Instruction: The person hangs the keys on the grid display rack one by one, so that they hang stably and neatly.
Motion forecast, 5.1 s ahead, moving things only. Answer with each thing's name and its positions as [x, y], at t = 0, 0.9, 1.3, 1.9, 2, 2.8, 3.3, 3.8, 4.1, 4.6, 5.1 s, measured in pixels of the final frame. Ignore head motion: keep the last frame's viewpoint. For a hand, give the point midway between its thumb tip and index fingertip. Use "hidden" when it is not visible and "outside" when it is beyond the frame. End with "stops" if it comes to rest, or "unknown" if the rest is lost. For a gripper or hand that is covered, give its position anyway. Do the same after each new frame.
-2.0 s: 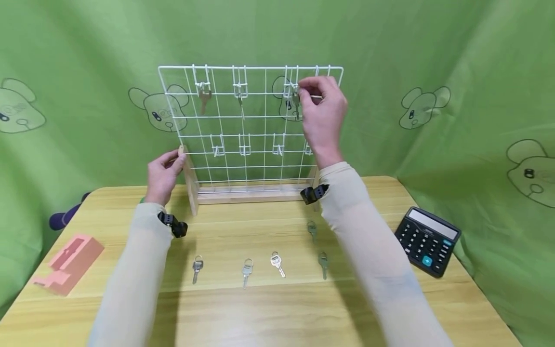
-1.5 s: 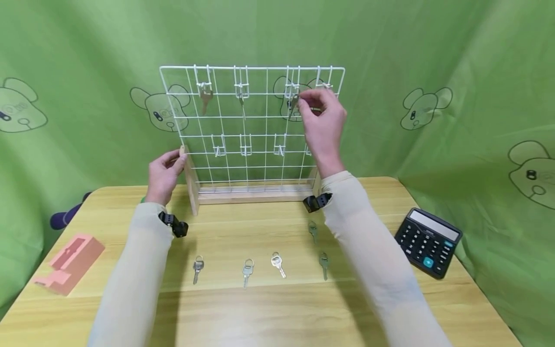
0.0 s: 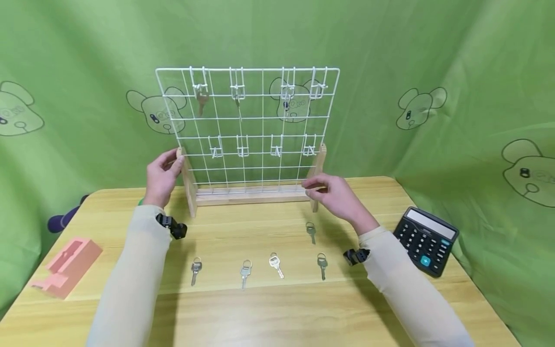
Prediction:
metal key with ring: [311, 231] [311, 231] [311, 231] [311, 231] [311, 232] [311, 229] [307, 223] [308, 218] [307, 214] [308, 204] [307, 195]
right hand: [317, 189] [328, 214] [325, 220] [323, 221] [323, 222] [324, 218] [323, 214] [323, 208] [323, 204] [323, 195] [324, 183]

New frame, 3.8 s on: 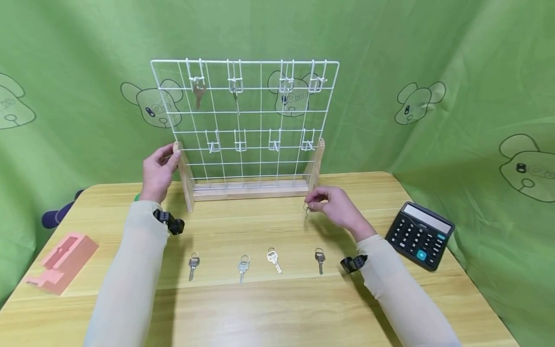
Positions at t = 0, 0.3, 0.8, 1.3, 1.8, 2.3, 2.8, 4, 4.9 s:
metal key with ring: [306, 213] [306, 209] [306, 200] [306, 191] [308, 179] [309, 167] [311, 155] [322, 122] [327, 96]
right hand: [321, 203] [321, 200] [322, 190] [322, 179] [323, 169] [325, 158] [327, 145] [339, 110] [345, 82]

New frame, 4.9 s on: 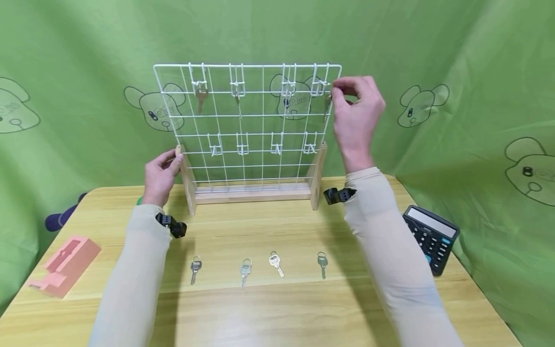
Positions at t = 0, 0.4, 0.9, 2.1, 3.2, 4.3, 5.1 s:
metal key with ring: [330, 99] [329, 97] [318, 100] stops
right hand: [347, 84] [346, 84] [346, 93] [308, 172] [253, 217] [217, 248] [212, 255]

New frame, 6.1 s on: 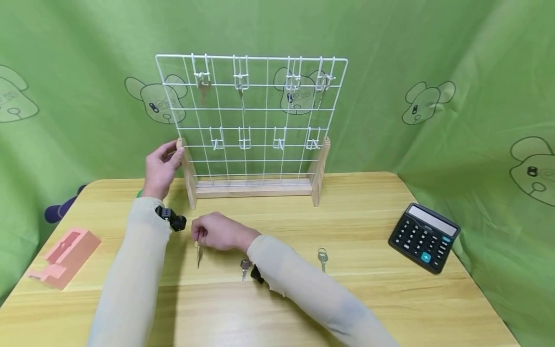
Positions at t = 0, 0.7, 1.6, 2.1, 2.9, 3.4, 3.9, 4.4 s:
metal key with ring: [199, 254] [209, 231] [216, 208] [217, 194] [217, 171] [216, 158] stops
right hand: [214, 239] [220, 221] [230, 198] [231, 185] [233, 161] [231, 151] [231, 151] [234, 154]

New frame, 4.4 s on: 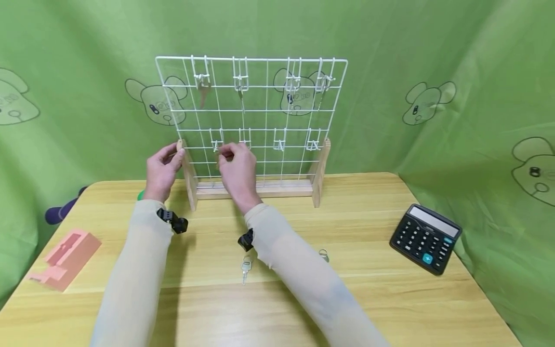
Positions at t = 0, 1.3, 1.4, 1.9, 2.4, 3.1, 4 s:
right hand: [234, 155] [253, 199] [254, 202] [261, 219] [267, 239] [263, 253] [262, 255]

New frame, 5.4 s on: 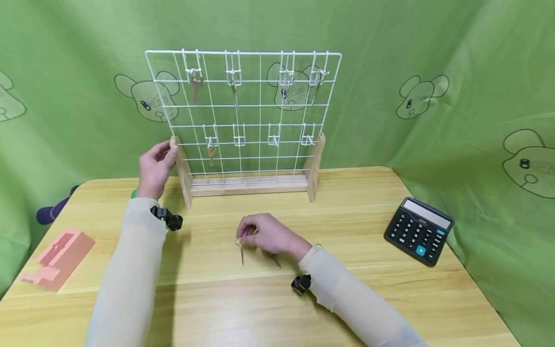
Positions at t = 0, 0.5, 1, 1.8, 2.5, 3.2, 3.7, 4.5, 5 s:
silver key with ring: [241, 251] [243, 241] [245, 238] [243, 219] [243, 204] [240, 186] [243, 170] [240, 154] [239, 153]
right hand: [254, 239] [257, 232] [258, 228] [258, 210] [258, 195] [257, 175] [259, 159] [257, 146] [259, 146]

